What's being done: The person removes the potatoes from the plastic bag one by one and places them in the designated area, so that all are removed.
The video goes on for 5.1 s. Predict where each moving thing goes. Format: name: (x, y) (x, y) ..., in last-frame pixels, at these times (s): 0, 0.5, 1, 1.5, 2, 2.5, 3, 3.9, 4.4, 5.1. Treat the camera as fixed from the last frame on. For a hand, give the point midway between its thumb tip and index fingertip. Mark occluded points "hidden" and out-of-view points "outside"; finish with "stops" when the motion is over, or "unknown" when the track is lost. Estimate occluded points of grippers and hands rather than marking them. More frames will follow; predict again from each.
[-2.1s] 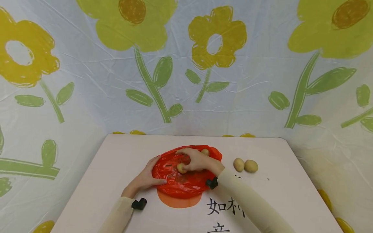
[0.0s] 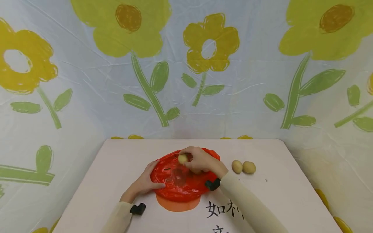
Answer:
small yellow potato: (184, 159) (195, 153) (205, 153) (217, 156) (226, 161) (232, 170) (236, 178) (240, 180) stops
right hand: (181, 161) (194, 155) (206, 153) (217, 157) (227, 162) (232, 172) (237, 179) (241, 181) (241, 181) (236, 167)

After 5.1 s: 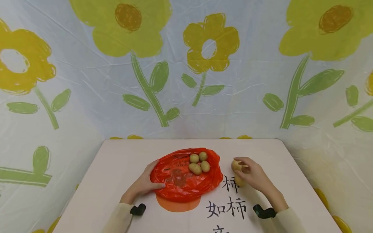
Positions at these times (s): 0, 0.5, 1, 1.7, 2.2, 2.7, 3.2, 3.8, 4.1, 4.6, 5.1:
oblong yellow potato: (195, 168) (195, 168) (195, 168) (190, 169) (186, 169) (186, 170) (178, 170) stops
right hand: (236, 167) (214, 158) (197, 159) (189, 170) (184, 170) (185, 171) (178, 170) (175, 170) stops

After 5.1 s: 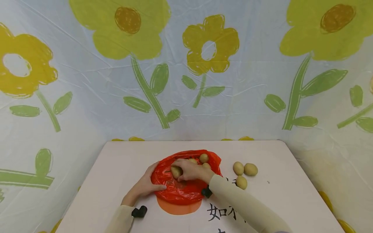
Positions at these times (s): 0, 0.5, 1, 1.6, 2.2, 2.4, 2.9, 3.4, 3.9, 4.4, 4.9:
oblong yellow potato: (177, 172) (177, 172) (179, 164) (191, 153) (206, 154) (212, 155) (227, 159) (236, 161) (244, 166) (250, 176) (253, 182)
right hand: (174, 174) (174, 174) (177, 166) (190, 154) (205, 155) (212, 156) (226, 160) (235, 163) (243, 168) (250, 176) (253, 184)

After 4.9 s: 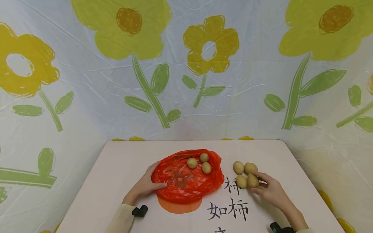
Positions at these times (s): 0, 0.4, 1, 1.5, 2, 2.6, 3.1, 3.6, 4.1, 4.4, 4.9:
right hand: (253, 182) (252, 186) (252, 186) (254, 182) (247, 168) (219, 159) (201, 156) (193, 157) (189, 161) (187, 162) (187, 166)

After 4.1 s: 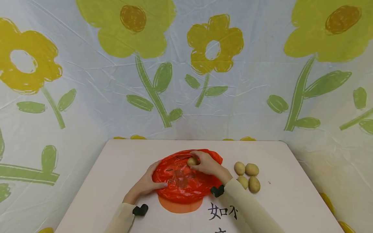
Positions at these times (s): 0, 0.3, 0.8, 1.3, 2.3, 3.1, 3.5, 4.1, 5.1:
round yellow potato: (192, 162) (190, 163) (189, 164) (188, 164) (184, 166) (185, 168) (186, 164) (190, 159) (209, 158)
right hand: (191, 161) (188, 161) (188, 165) (188, 165) (186, 167) (185, 169) (185, 165) (190, 161) (210, 160)

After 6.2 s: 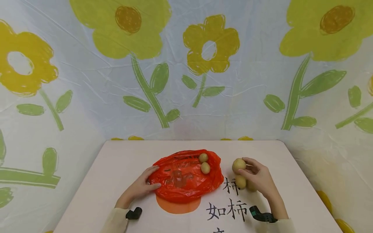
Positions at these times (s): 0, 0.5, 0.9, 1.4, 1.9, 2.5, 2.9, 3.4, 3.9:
round yellow potato: (239, 165) (251, 167) (258, 169) (263, 169) (266, 169) (263, 171) stops
right hand: (241, 165) (254, 167) (260, 169) (266, 170) (269, 170) (266, 172) stops

